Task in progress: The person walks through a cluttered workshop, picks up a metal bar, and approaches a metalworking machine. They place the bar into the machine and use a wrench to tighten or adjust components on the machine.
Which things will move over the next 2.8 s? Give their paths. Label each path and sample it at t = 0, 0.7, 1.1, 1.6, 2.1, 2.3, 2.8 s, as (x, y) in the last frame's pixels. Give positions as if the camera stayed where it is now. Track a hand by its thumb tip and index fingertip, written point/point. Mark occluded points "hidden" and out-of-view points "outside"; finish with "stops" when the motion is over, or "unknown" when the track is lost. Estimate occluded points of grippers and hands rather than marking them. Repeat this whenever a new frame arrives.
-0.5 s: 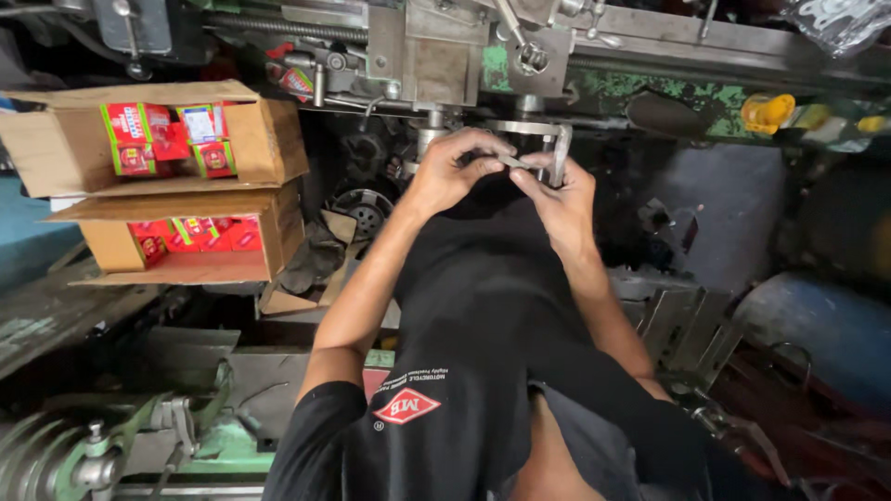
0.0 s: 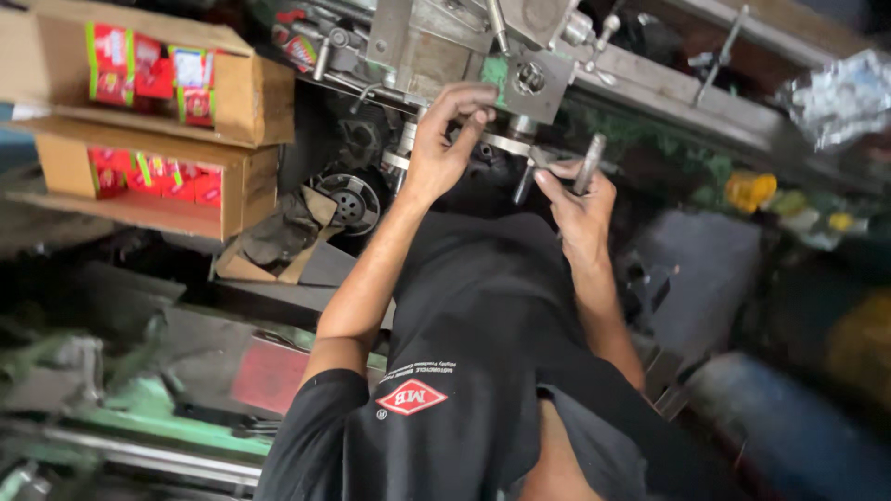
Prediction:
bent metal wrench: (589, 164) (632, 15) outside outside outside outside outside
small flat metal bar: (548, 166) (592, 32) outside outside outside outside outside
left hand: (487, 117)/(490, 101) outside outside (459, 24)/outside (448, 50)/(419, 3) (444, 63)/(412, 20) (446, 58)/(415, 16)
right hand: (540, 176)/(553, 173) (581, 48)/(595, 45) outside outside outside outside outside

